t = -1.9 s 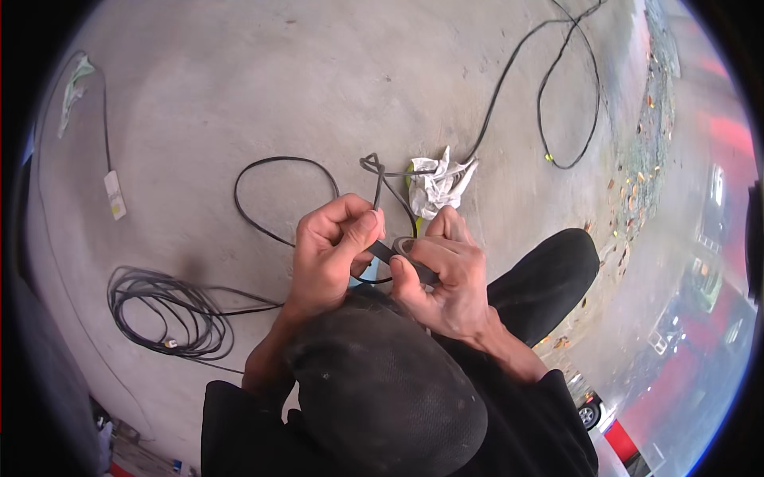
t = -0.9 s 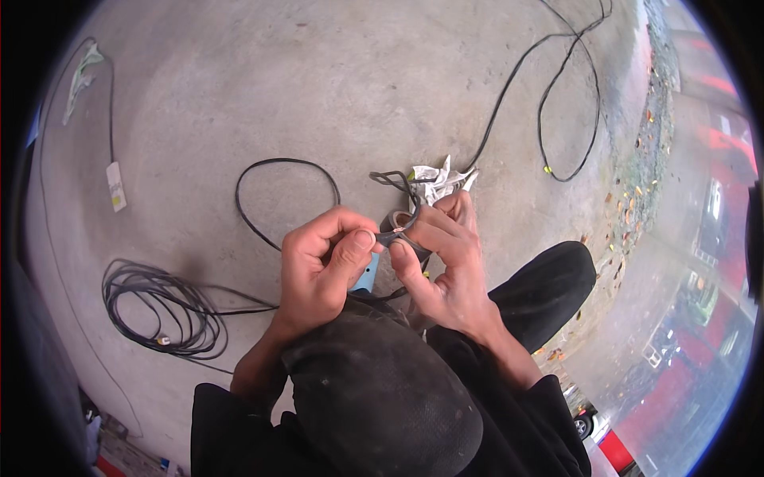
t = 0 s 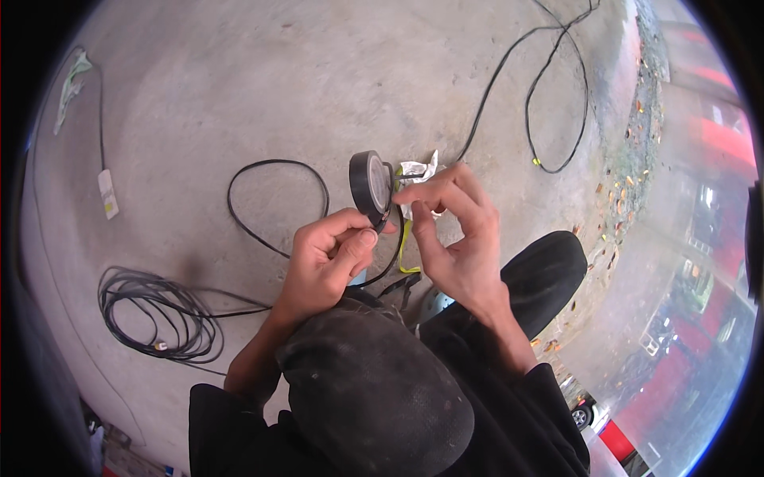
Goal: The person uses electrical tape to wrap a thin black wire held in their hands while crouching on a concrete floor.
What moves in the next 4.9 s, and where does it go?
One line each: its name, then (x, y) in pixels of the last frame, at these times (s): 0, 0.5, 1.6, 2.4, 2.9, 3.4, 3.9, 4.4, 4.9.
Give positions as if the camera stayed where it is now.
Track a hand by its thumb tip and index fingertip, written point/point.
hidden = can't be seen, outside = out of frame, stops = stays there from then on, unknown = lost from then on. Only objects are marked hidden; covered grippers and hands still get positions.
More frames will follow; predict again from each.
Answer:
black electrical tape roll: (371, 182) (386, 221) (401, 249) (416, 248) (412, 245) (404, 240) (382, 200) (375, 188) (353, 196)
thin black wire: (382, 222) (366, 175) (379, 195) (378, 213) (392, 218) (391, 224) (386, 224) (387, 222) (382, 219)
left hand: (373, 232)/(389, 236) (351, 204)/(353, 198) (377, 203)/(377, 224) (368, 228)/(382, 219) (366, 225)/(378, 219) (360, 224)/(386, 215) (368, 227)/(360, 223) (368, 226)/(385, 229) (375, 227)/(385, 218)
right hand: (406, 215)/(406, 198) (367, 240)/(385, 219) (380, 251)/(397, 256) (397, 254)/(417, 263) (397, 253)/(412, 261) (388, 245)/(401, 243) (384, 228)/(391, 210) (379, 223)/(383, 196) (398, 184)/(404, 166)

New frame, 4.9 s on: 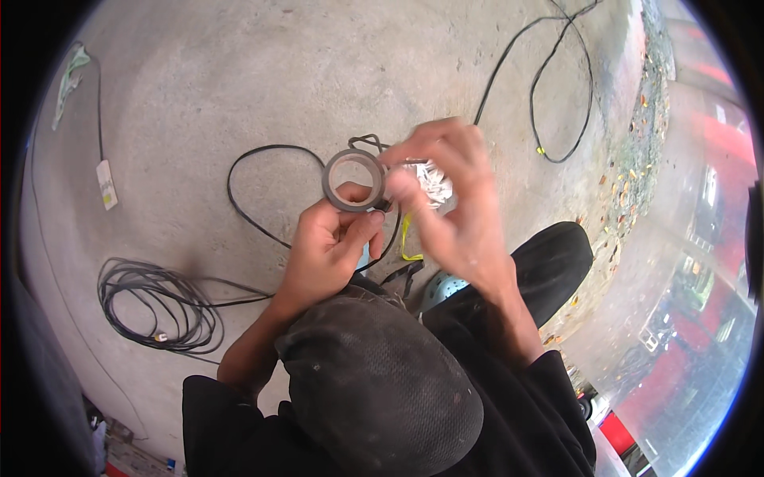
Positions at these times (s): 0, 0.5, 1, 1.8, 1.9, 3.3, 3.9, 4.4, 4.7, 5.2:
black electrical tape roll: (355, 180) (411, 208) (427, 220) (418, 238) (418, 238) (373, 185) (358, 192) (376, 185) (424, 225) (437, 232)
thin black wire: (384, 205) (388, 188) (394, 192) (373, 183) (373, 182) (378, 204) (386, 199) (394, 154) (397, 198) (404, 208)
left hand: (377, 214)/(388, 205) (374, 209)/(380, 196) (379, 194)/(388, 197) (374, 191)/(377, 207) (372, 191)/(376, 207) (360, 211)/(359, 203) (374, 214)/(388, 214) (383, 206)/(386, 187) (385, 218)/(396, 204) (386, 232)/(392, 204)
right hand: (402, 168)/(407, 150) (429, 230)/(420, 225) (404, 222)/(410, 211) (391, 227)/(407, 240) (391, 227)/(406, 240) (376, 207)/(386, 192) (386, 200)/(391, 179) (391, 216)/(395, 202) (409, 229)/(421, 235) (408, 227)/(420, 225)

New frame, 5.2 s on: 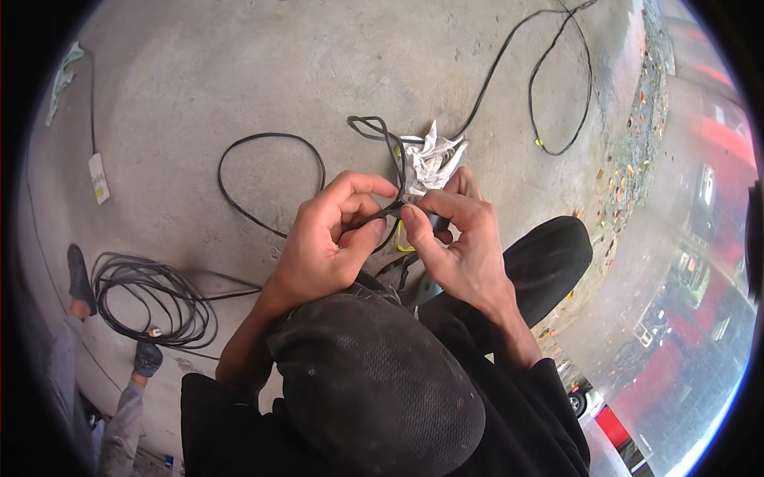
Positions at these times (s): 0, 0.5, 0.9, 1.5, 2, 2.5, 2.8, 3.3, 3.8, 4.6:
black electrical tape roll: (432, 221) (427, 220) (413, 225) (394, 228) (411, 222) (406, 211) (379, 188) (353, 172) (361, 171) (411, 215)
thin black wire: (399, 197) (394, 194) (382, 182) (352, 181) (371, 197) (381, 194) (380, 201) (376, 200) (383, 136) (378, 178)
left hand: (380, 221)/(386, 192) (373, 213)/(371, 210) (380, 193)/(384, 194) (350, 187)/(354, 203) (358, 208)/(371, 190) (355, 198)/(362, 203) (349, 194)/(359, 212) (361, 206)/(373, 229) (378, 207)/(388, 202) (384, 186)/(381, 200)
right hand: (403, 215)/(415, 214) (393, 212)/(411, 222) (385, 219)/(399, 219) (374, 228)/(386, 231) (389, 224)/(405, 229) (387, 223)/(412, 232) (376, 210)/(388, 206) (368, 202)/(382, 183) (374, 198)/(380, 181) (388, 216)/(402, 207)

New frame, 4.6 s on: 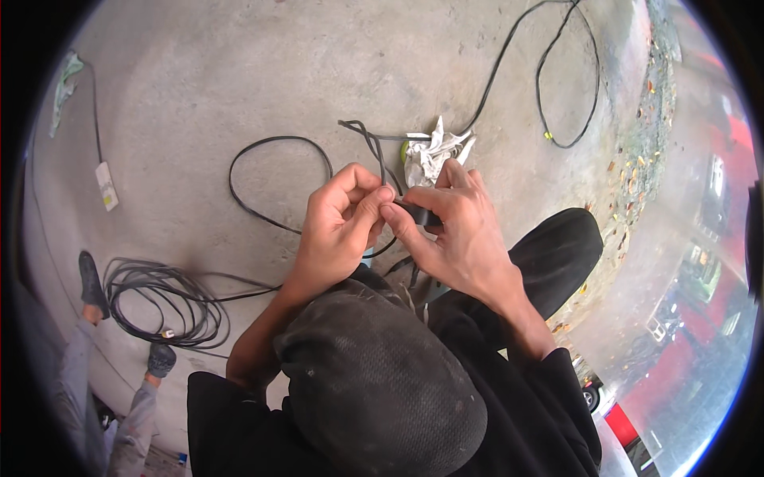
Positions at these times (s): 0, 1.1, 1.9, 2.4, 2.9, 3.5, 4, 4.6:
black electrical tape roll: (418, 215) (430, 234) (424, 225) (391, 203) (360, 175) (366, 169) (430, 218) (414, 224)
thin black wire: (383, 178) (392, 206) (389, 193) (380, 199) (375, 196) (388, 203) (395, 188) (383, 177)
left hand: (389, 186)/(387, 200) (378, 210)/(387, 213) (374, 208)/(378, 202) (348, 200)/(361, 215) (362, 209)/(374, 234) (386, 203)/(406, 199) (385, 204)/(397, 193) (384, 184)/(381, 202)
right hand: (395, 216)/(409, 206) (404, 233)/(422, 239) (397, 228)/(414, 231) (378, 213)/(389, 211) (366, 200)/(380, 172) (399, 168)/(399, 154) (406, 222)/(424, 215) (388, 218)/(408, 228)

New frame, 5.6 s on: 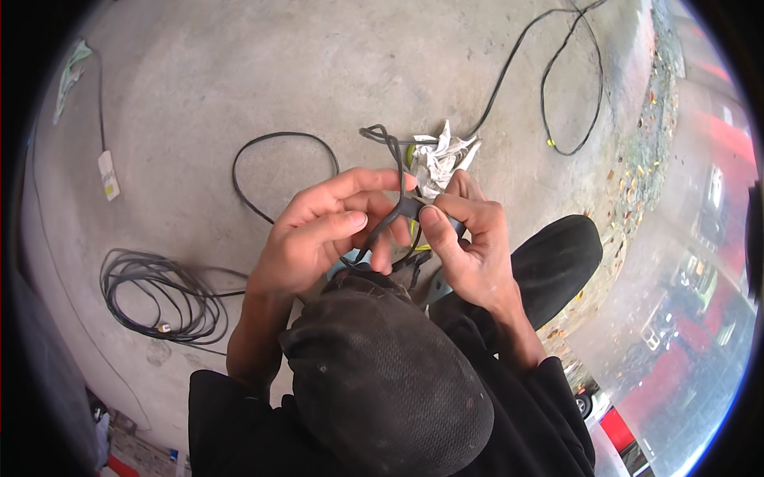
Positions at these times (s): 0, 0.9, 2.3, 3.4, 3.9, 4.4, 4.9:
black electrical tape roll: (441, 217) (462, 166) (422, 208) (356, 170) (397, 157) (431, 212) (426, 213)
thin black wire: (401, 200) (425, 192) (398, 178) (400, 198) (399, 123) (402, 184) (391, 172)
left hand: (362, 212)/(404, 177) (392, 239)/(428, 162) (375, 185)/(378, 179) (383, 209)/(394, 226) (395, 198)/(396, 204) (386, 199)/(394, 189) (393, 178)/(394, 192)
right hand: (420, 212)/(436, 230) (447, 158)/(445, 185) (406, 221)/(422, 228) (397, 188)/(403, 183) (391, 187)/(417, 144) (413, 211)/(426, 205) (401, 208)/(414, 201)

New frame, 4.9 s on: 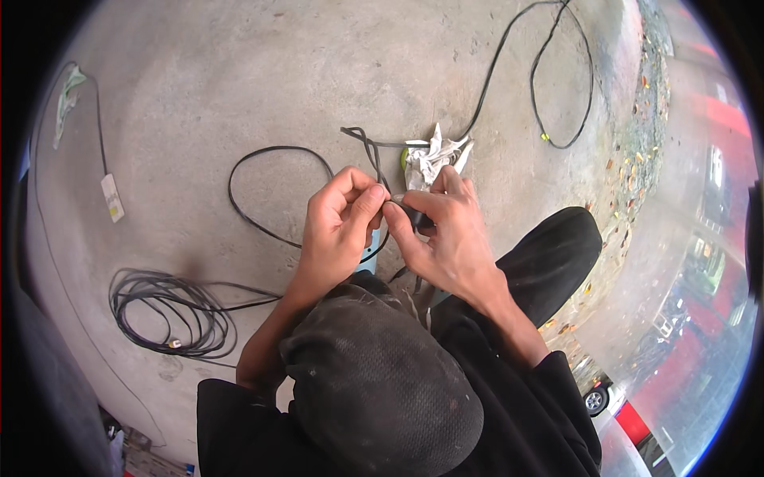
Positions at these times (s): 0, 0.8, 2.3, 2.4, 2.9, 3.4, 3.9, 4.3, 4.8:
black electrical tape roll: (418, 217) (429, 227) (356, 191) (355, 191) (325, 165) (367, 185) (353, 181) (342, 178) (329, 174)
thin black wire: (380, 179) (381, 203) (366, 197) (365, 197) (364, 190) (376, 204) (378, 212) (387, 218) (367, 170)
left hand: (381, 185)/(384, 198) (368, 207)/(384, 200) (351, 207)/(328, 200) (351, 206)/(326, 202) (357, 200)/(327, 220) (373, 205)/(350, 218) (383, 214)/(358, 227) (383, 218)/(361, 231) (362, 197)/(339, 223)
right hand: (392, 213)/(406, 206) (407, 222)/(423, 234) (364, 205)/(375, 190) (364, 201)/(375, 186) (376, 177)/(368, 173) (380, 167)/(378, 165) (377, 197)/(386, 198) (390, 200)/(398, 199) (352, 179)/(341, 163)

